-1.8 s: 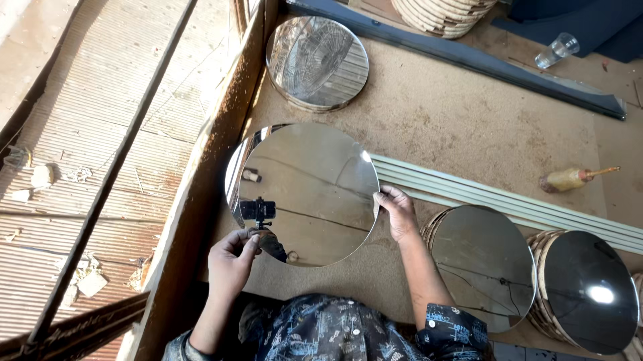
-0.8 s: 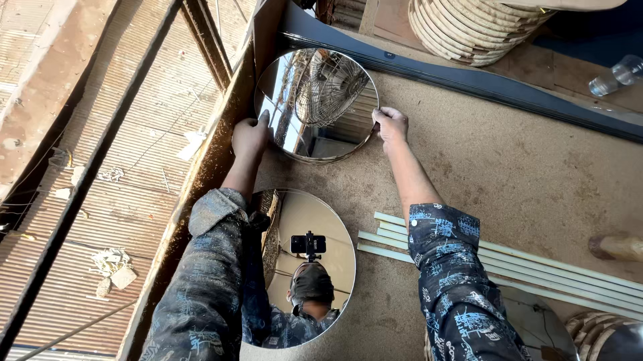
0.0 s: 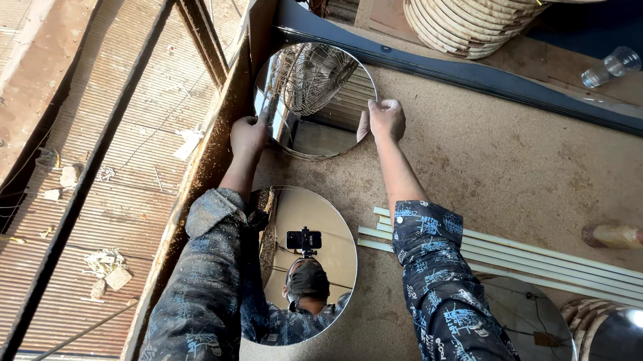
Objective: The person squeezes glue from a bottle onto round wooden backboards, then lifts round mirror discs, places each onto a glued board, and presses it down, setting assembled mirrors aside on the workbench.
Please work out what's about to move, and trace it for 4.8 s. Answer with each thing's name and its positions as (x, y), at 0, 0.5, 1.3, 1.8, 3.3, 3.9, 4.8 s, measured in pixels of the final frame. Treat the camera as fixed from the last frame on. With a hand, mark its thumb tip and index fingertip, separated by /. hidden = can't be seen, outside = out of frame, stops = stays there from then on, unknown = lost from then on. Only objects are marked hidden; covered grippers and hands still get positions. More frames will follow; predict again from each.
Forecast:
round mirror disc: (315, 99) (298, 91) stops
round mirror disc: (518, 323) (518, 323) (518, 323) (504, 360) (501, 357) outside outside
left hand: (270, 102)/(265, 118) (285, 141)/(265, 124) (460, 329)/(454, 302) (463, 334)/(460, 313) (520, 301)/(522, 295) (447, 352)/(436, 325) (429, 355)/(422, 337)
right hand: (368, 96)/(382, 99) (399, 228)/(414, 211) outside outside outside outside outside

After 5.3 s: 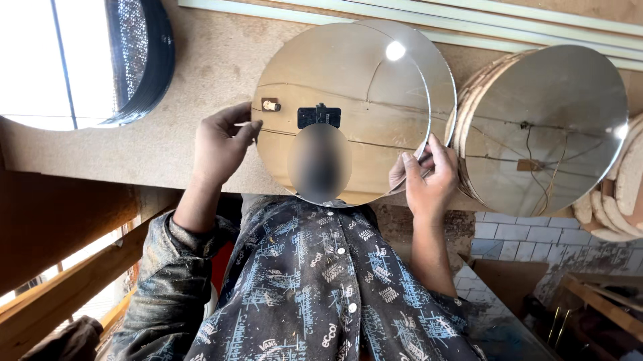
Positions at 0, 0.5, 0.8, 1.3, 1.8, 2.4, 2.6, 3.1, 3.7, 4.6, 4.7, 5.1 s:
round mirror disc: (342, 115) (371, 119) (382, 126) outside outside outside outside outside outside stops
round mirror disc: (442, 100) (442, 100) (442, 100) (442, 100) (442, 100) (442, 100) (442, 100) (442, 100) (442, 100) (451, 167) (450, 172) (457, 178)
left hand: (257, 123)/(254, 105) (291, 129)/(292, 115) (302, 121)/(304, 107) outside outside outside outside outside outside (353, 131)/(351, 91) (353, 128)/(349, 89) (349, 139)/(337, 129)
right hand: (404, 157)/(429, 135) (436, 149)/(449, 139) (462, 151)/(465, 146) outside outside outside outside outside outside (423, 198)/(451, 189) (422, 199)/(450, 190) (440, 185)/(465, 177)

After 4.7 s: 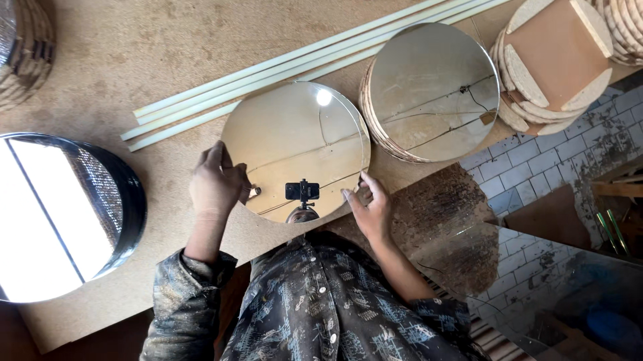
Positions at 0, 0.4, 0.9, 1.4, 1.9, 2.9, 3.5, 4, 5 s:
round mirror disc: (293, 152) (299, 153) (305, 152) (299, 152) (298, 151) (254, 158) (48, 83) outside outside
left hand: (245, 168)/(221, 141) (249, 178)/(232, 176) (252, 124)/(237, 103) (277, 105)/(277, 92) (239, 164)/(213, 148) (198, 209)/(193, 194) outside outside outside
right hand: (347, 191)/(365, 169) (352, 171)/(366, 152) (339, 213)/(352, 175) (333, 222)/(334, 204) (354, 163)/(371, 129) (349, 149)/(345, 139) (189, 60)/(186, 54) outside outside

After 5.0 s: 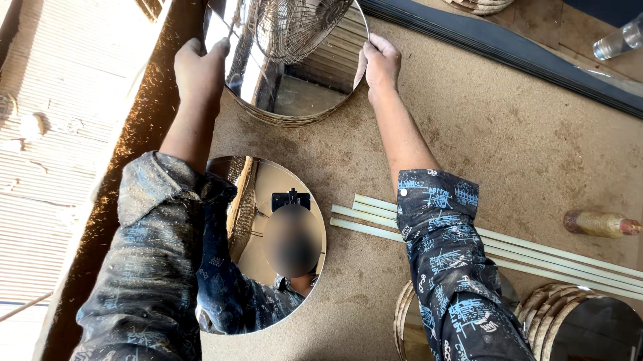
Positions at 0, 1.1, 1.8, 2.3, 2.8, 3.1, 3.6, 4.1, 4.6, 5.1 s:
round mirror disc: (442, 323) (442, 323) (445, 318) (449, 321) (446, 319) (448, 320) (455, 327) (455, 320) (453, 318) (459, 329)
left hand: (224, 40)/(199, 41) (187, 104)/(185, 74) (408, 297)/(406, 274) (432, 273)/(430, 256) (442, 269)/(446, 249) (457, 272)/(469, 258) (439, 292)/(434, 256) outside/(396, 338) outside/(387, 323) outside/(391, 332)
right hand: (365, 35)/(366, 25) (427, 177)/(431, 156) outside outside outside outside outside/(493, 340) (472, 309)/(517, 289) (468, 308)/(510, 286) (464, 349)/(524, 333)

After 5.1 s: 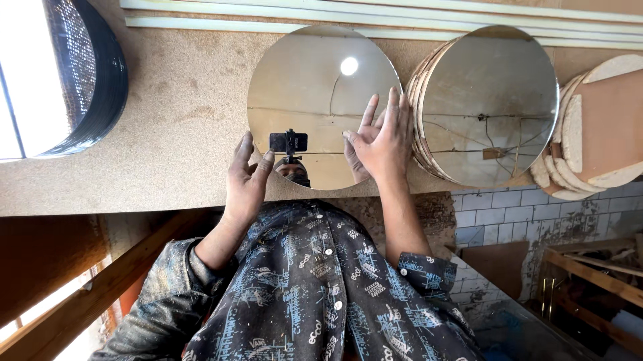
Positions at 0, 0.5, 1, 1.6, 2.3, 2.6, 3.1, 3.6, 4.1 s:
round mirror disc: (325, 108) (312, 110) (309, 109) (311, 110) (325, 112) (323, 114) (315, 117) (308, 116) outside
left hand: (271, 154)/(250, 131) (257, 171)/(240, 154) (276, 194)/(291, 189) (265, 196)/(282, 187) (245, 126)/(217, 100) (243, 126)/(215, 100) (233, 124)/(215, 102) (233, 120)/(233, 111) outside
right hand: (347, 135)/(397, 91) (354, 106)/(387, 65) (332, 89)/(359, 43) (328, 94)/(361, 43) (356, 161)/(398, 133) (353, 165)/(390, 133) (361, 161)/(388, 130) (391, 134)/(393, 121) outside

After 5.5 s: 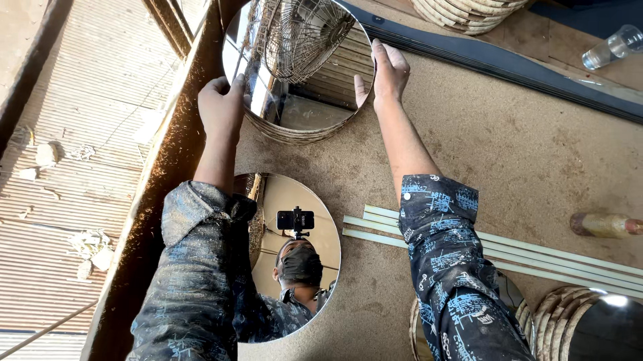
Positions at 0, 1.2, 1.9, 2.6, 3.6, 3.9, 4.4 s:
round mirror disc: (298, 60) (371, 164) (371, 164) hidden hidden hidden hidden
round mirror disc: (470, 321) (455, 324) (408, 324) (416, 330) (419, 333) stops
left hand: (240, 72)/(241, 81) (417, 323)/(408, 291) (368, 300)/(357, 274) (395, 296)/(388, 268) (415, 295)/(407, 267) (398, 303)/(386, 272) (367, 359)/(356, 344)
right hand: (376, 33)/(375, 38) outside/(504, 359) outside outside outside/(468, 356) outside/(511, 354) outside/(501, 347)

